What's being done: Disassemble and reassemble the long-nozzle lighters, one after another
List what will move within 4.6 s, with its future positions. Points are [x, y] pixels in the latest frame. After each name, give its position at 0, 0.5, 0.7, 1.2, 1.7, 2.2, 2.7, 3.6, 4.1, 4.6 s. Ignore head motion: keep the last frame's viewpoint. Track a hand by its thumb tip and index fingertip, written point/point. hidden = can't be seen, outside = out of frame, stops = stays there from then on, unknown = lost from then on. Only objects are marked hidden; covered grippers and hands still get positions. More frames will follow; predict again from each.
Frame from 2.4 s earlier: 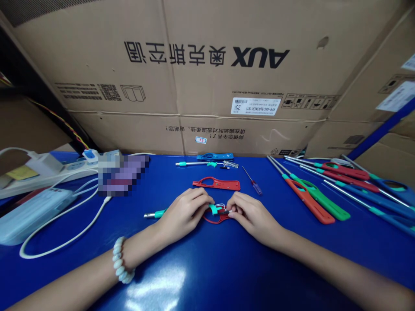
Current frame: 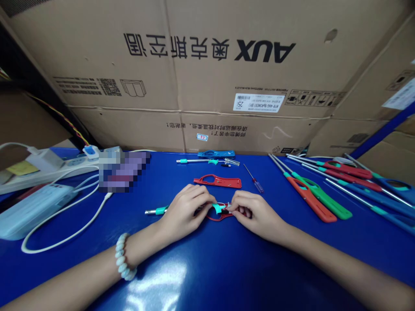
left hand: [211, 203]/[216, 206] [211, 202]/[216, 204] [210, 203]/[216, 205] [211, 202]/[216, 204] [211, 204]/[217, 207] [212, 204]/[217, 208] [215, 209]/[225, 210] [212, 199]/[217, 203] stops

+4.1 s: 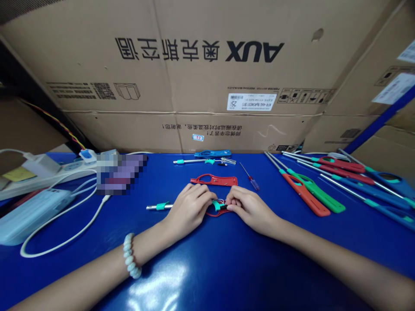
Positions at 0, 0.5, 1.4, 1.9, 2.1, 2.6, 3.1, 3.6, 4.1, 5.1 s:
left hand: [212, 198]/[216, 202] [212, 198]/[215, 203] [212, 198]/[215, 202] [210, 201]/[213, 205] [209, 201]/[214, 206] [214, 208]/[222, 208] stops

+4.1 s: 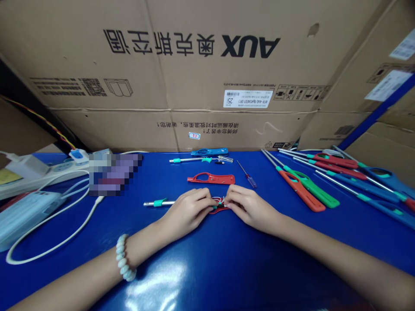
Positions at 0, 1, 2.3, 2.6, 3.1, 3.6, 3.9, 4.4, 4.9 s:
red lighter casing half: [220, 209] [220, 208] [222, 219] stops
lighter nozzle assembly with green trigger and wires: [219, 204] [218, 203] [219, 213] stops
left hand: [214, 206]/[219, 208] [214, 206]/[218, 208] [216, 222]/[217, 225] stops
right hand: [228, 202]/[226, 209] [230, 202]/[227, 206] [231, 210]/[232, 219] [230, 209]/[231, 217] stops

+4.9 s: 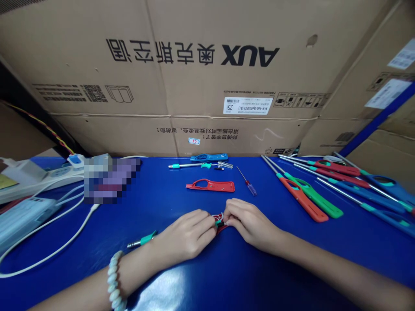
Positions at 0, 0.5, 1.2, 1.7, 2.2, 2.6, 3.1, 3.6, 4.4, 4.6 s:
left hand: [216, 232]/[213, 236] [211, 225]/[217, 230] [200, 211]/[206, 214] [208, 219]/[217, 218] [211, 219]/[215, 221] [211, 218]/[215, 220] [210, 218]/[215, 220] [212, 219]/[210, 221] [214, 227]/[218, 224] [213, 226]/[217, 227]
right hand: [227, 216]/[228, 226] [228, 218]/[227, 225] [228, 220]/[227, 228] [228, 223]/[226, 227] [228, 220]/[228, 226] [227, 220]/[227, 225] [228, 220]/[228, 226] [233, 227]/[224, 229] [230, 223]/[222, 230] [229, 224]/[224, 225]

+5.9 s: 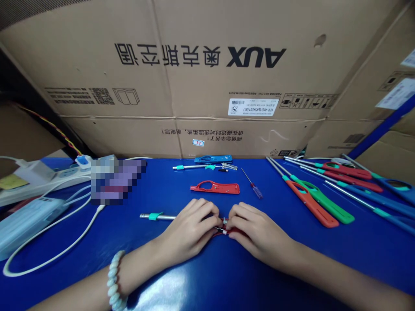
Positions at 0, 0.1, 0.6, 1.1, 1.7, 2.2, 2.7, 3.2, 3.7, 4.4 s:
red lighter casing half: [232, 231] [232, 231] [232, 231] [230, 233] [227, 234] [226, 235] [223, 236] [220, 229] [223, 220] [222, 221]
lighter nozzle assembly with green trigger and wires: [222, 225] [221, 225] [220, 226] [220, 229] [219, 229] [217, 227] [214, 227] [213, 220] [213, 213] [212, 214]
left hand: [216, 225]/[221, 228] [217, 226]/[221, 230] [216, 226]/[217, 234] [220, 230]/[220, 231] [218, 230]/[221, 228] [217, 231]/[221, 226] [213, 230]/[219, 222] [208, 232]/[212, 226] [208, 213]/[212, 212] [210, 215]/[210, 216]
right hand: [230, 231]/[227, 234] [229, 232]/[227, 235] [230, 229]/[228, 235] [230, 229]/[228, 236] [231, 227]/[227, 233] [228, 227]/[229, 235] [229, 226]/[230, 233] [229, 219]/[230, 226] [231, 212]/[229, 215] [231, 213]/[229, 217]

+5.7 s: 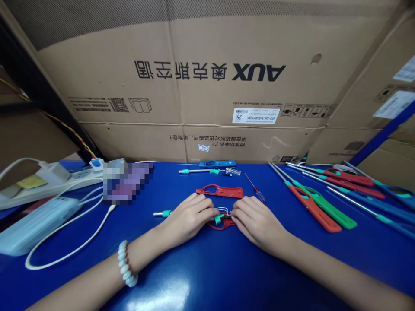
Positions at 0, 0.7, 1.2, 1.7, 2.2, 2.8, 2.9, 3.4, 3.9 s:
left hand: [216, 217]/[219, 216] [214, 212]/[218, 212] [215, 220]/[219, 221] [215, 222]/[221, 225] [214, 220]/[218, 224] [216, 222]/[222, 224] stops
right hand: [235, 215]/[233, 219] [234, 210]/[236, 218] [235, 218]/[235, 223] [236, 217]/[235, 222] [237, 218]/[236, 219] [239, 215]/[237, 218] [239, 214]/[237, 217] [240, 208]/[237, 210] [237, 208]/[232, 208]

